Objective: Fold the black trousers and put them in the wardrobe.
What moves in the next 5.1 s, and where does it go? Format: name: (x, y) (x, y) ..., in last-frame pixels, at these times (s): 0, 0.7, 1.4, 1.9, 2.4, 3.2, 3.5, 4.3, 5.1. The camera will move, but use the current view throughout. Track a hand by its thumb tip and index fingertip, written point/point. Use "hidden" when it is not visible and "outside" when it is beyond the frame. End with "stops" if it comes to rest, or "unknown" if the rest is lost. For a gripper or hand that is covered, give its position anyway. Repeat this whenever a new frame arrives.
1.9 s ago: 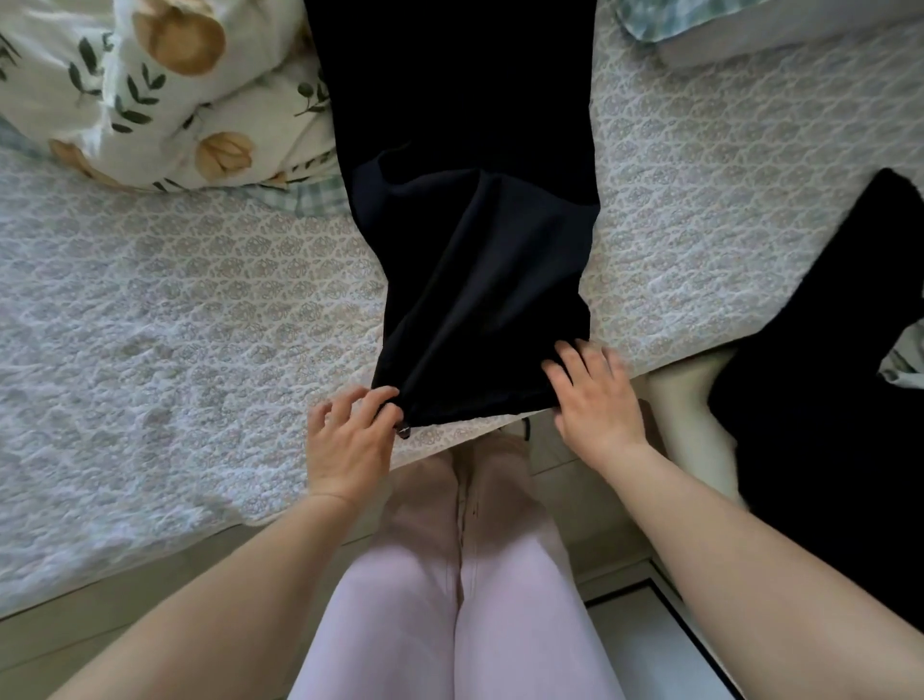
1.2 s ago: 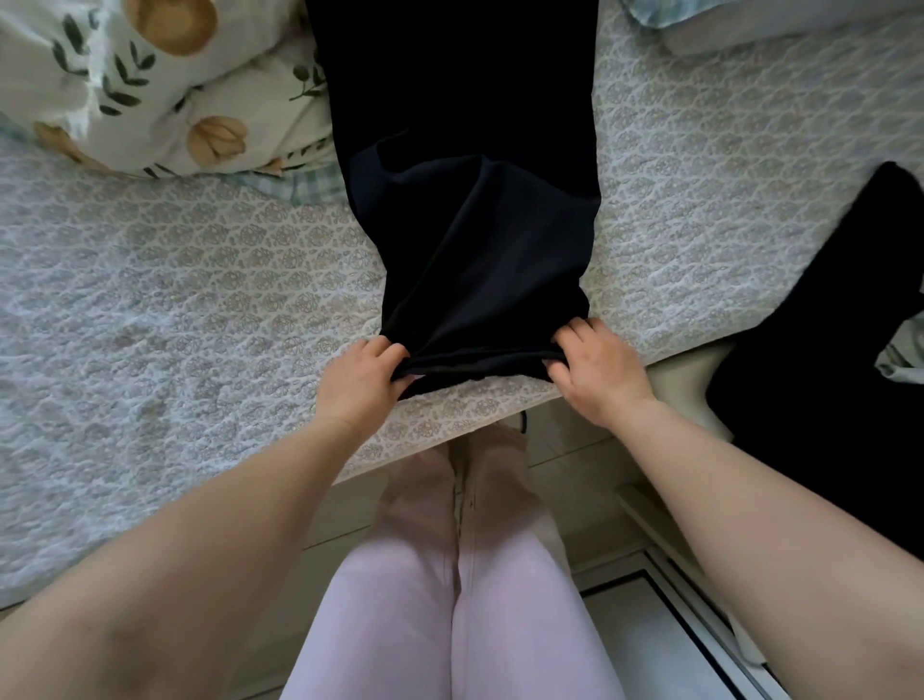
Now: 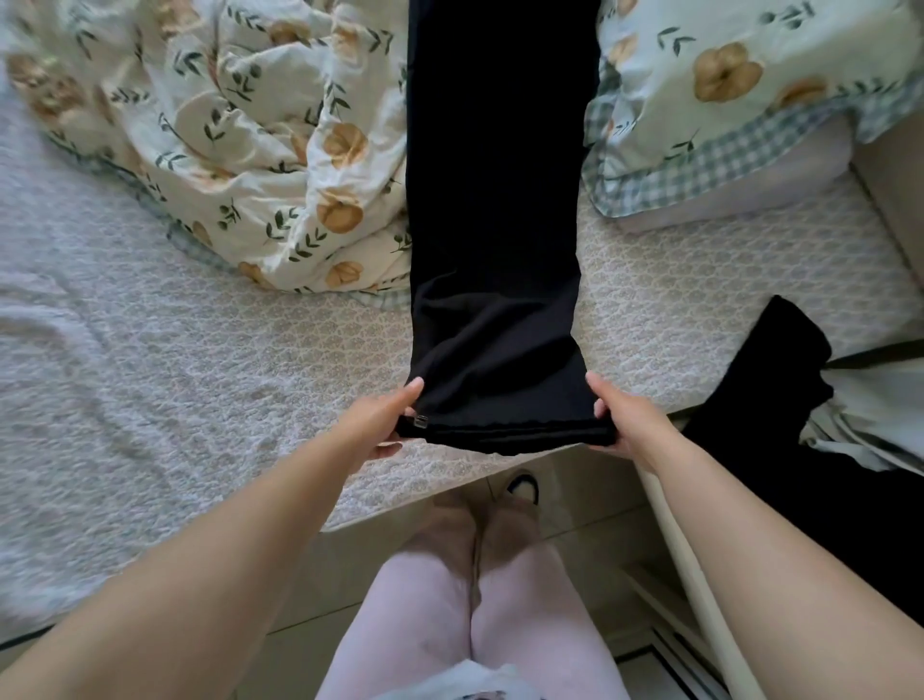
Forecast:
black trousers: (495, 202) (503, 107) (507, 190) (510, 131) (504, 282) (506, 278) (510, 243) (506, 233) (514, 179)
left hand: (423, 385)/(420, 421) (435, 307)/(446, 328) (418, 371)/(422, 379) (398, 209)/(430, 192) (426, 444)/(438, 440) (424, 342)/(412, 333) (482, 243)/(477, 217) (509, 139)/(506, 128) outside
right hand: (576, 383)/(589, 411) (610, 316)/(612, 317) (577, 381)/(576, 384) (583, 248)/(565, 245) (564, 449)/(556, 447) (568, 380)/(579, 379) (566, 268)/(571, 262) (582, 170)/(570, 138) (591, 51)/(573, 52)

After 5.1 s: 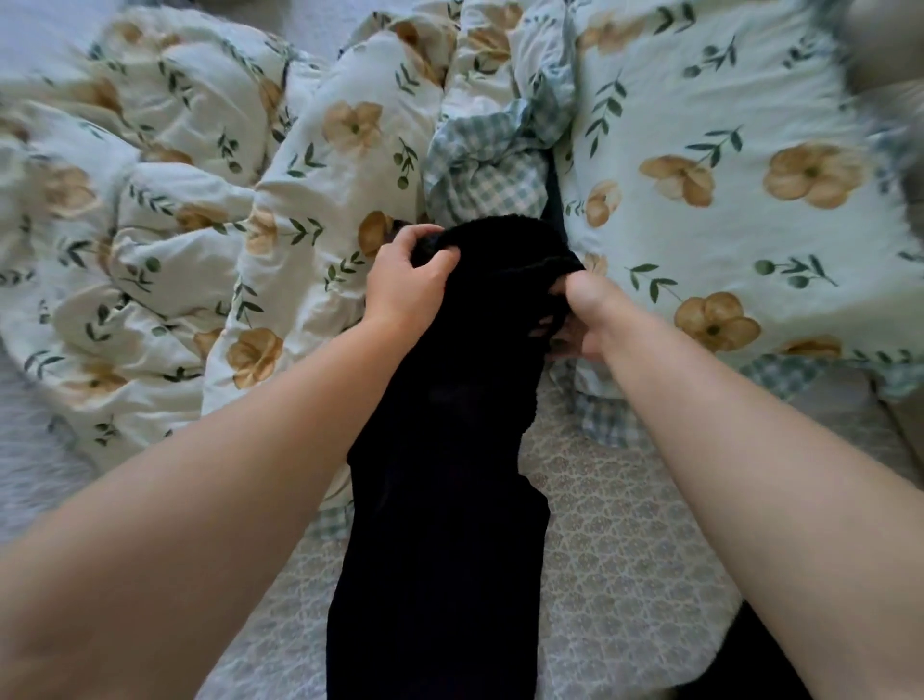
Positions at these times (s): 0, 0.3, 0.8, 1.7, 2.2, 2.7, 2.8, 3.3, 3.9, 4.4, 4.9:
black trousers: (448, 447) (442, 460) (445, 459) (457, 356) (457, 356) (447, 508) (450, 516) (442, 553) (434, 578) stops
left hand: (461, 240)/(453, 229) (535, 365)/(473, 218) (454, 355)/(470, 305) (432, 466)/(437, 420) (414, 560)/(411, 511) (354, 579)/(344, 567) (355, 588)/(347, 578) (345, 666)/(348, 658) outside outside outside
right hand: (548, 294)/(526, 292) (560, 228)/(537, 215) (612, 326)/(593, 335) (496, 471)/(502, 431) (486, 572)/(505, 525) (532, 593)/(545, 592) (544, 599)/(553, 604) (522, 693)/(546, 681) outside outside outside

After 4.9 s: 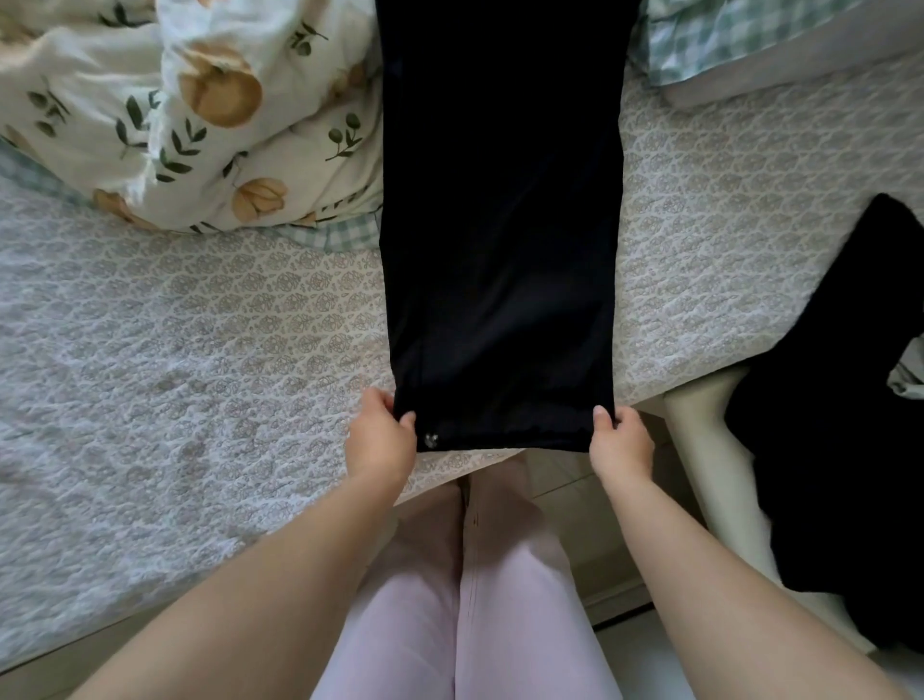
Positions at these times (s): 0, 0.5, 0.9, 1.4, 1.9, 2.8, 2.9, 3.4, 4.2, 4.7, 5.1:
black trousers: (502, 202) (502, 231) (501, 226) (501, 214) (504, 165) (502, 175) (501, 181) (499, 180) (515, 165) (506, 201) (504, 207)
left hand: (403, 402)/(391, 405) (439, 432)/(438, 374) (419, 389)/(439, 366) (422, 499)/(427, 502) (423, 329)/(420, 317) (421, 398)/(415, 409) (402, 367)/(400, 375) (414, 261)/(371, 252) (502, 337)/(499, 303) (463, 378)/(455, 317) (414, 398)/(439, 352)
right hand: (606, 406)/(609, 412) (563, 435)/(552, 374) (584, 390)/(561, 361) (592, 494)/(557, 494) (582, 295)/(564, 310) (563, 380)/(570, 376) (578, 354)/(586, 347) (608, 257)/(625, 263) (503, 340)/(497, 320) (534, 393)/(537, 327) (585, 402)/(565, 355)

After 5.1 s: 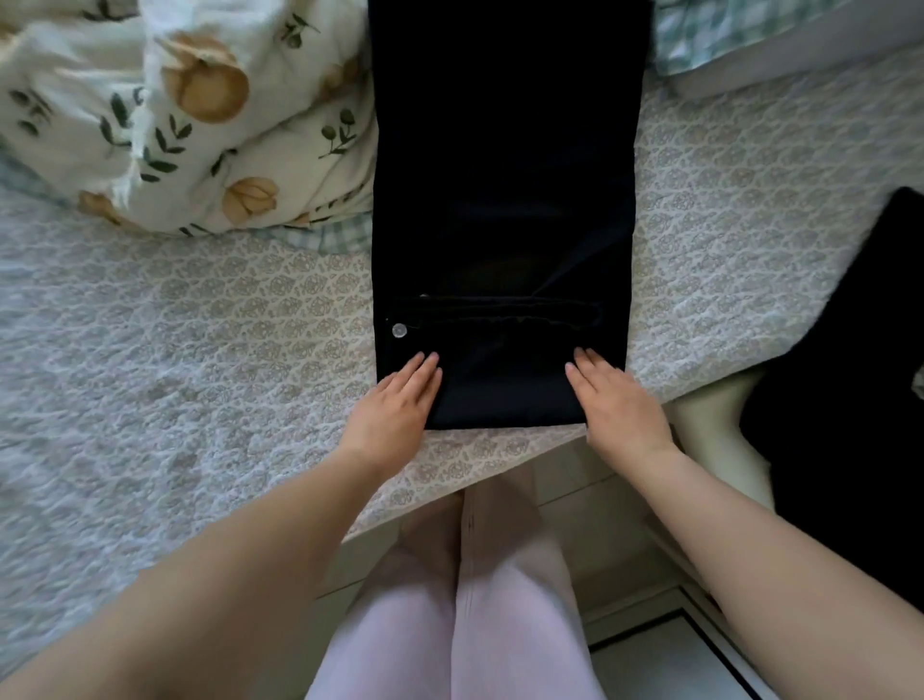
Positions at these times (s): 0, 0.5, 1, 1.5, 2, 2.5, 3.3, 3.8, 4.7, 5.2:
black trousers: (505, 202) outside (519, 113) (512, 230) (511, 176) (518, 174) (506, 136) (497, 176) (496, 210) (501, 216)
left hand: (413, 405)/(438, 357) (304, 60)/outside (402, 420)/(441, 372) (427, 564)/(417, 543) (426, 328)/(416, 318) (484, 247)/(486, 174) (419, 118)/(367, 105) (425, 279)/(408, 266) (374, 271)/(377, 283) (388, 292)/(354, 288)
right hand: (593, 408)/(571, 359) (809, 59)/outside (676, 405)/(622, 363) (667, 552)/(637, 557) (615, 306)/(603, 299) (583, 163)/(643, 89) (545, 23)/outside (581, 302)/(605, 278) (630, 267)/(628, 280) (628, 295)/(639, 300)

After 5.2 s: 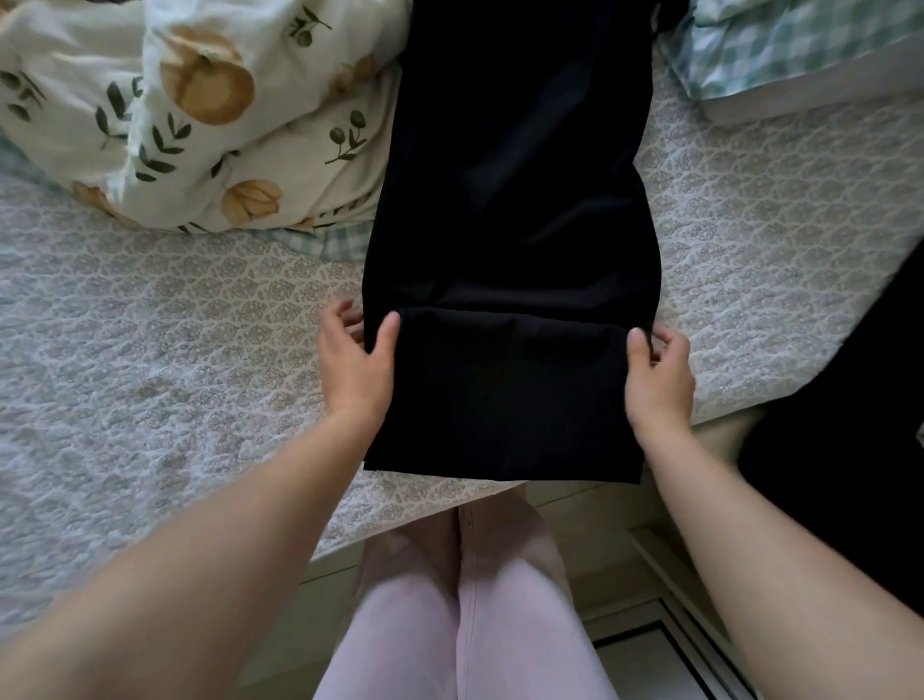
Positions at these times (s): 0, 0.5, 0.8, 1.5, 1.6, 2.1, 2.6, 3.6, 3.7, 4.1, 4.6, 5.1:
black trousers: (513, 238) (512, 241) (516, 234) (522, 300) (524, 292) (523, 221) (527, 222) (524, 229) (524, 227) (525, 266) (514, 361) (504, 360)
left hand: (390, 311)/(356, 301) (394, 360)/(369, 365) (381, 353)/(350, 347) (400, 459)/(413, 453) (404, 446)/(403, 453) (406, 340)/(397, 341) (405, 338)/(395, 341) (450, 404)/(477, 346) (445, 400)/(475, 343) (425, 423)/(447, 433) (423, 405)/(433, 387) (491, 384)/(510, 342)
right hand: (637, 329)/(647, 332) (606, 375)/(643, 368) (609, 351)/(613, 370) (638, 503)/(641, 506) (647, 475)/(646, 482) (639, 341)/(655, 326) (624, 357)/(636, 370) (567, 429)/(553, 362) (579, 407)/(552, 348) (606, 440)/(549, 410) (607, 411)/(592, 407) (583, 308)/(606, 295)

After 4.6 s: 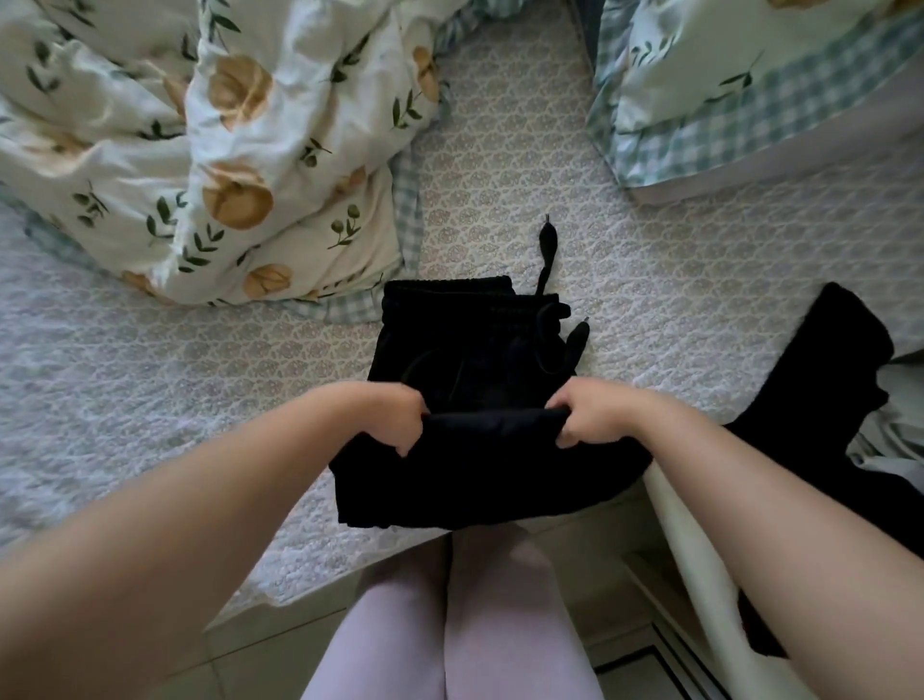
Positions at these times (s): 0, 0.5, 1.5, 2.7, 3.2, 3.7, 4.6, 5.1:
black trousers: (484, 404) (479, 402) (484, 396) (483, 373) (484, 367) (483, 370) (496, 376) (582, 430)
left hand: (410, 444)/(420, 428) (466, 424)/(483, 387) (469, 399)/(467, 397) (462, 306)/(459, 258) (477, 320)/(457, 260) (406, 354)/(342, 353) (430, 345)/(421, 345) (509, 319)/(484, 320)
right hand: (560, 443)/(548, 440) (544, 355)/(565, 343) (539, 276)/(556, 283) (535, 312)/(535, 294) (531, 337)/(561, 287) (552, 346)/(582, 336) (556, 371)/(566, 359) (687, 469)/(680, 443)

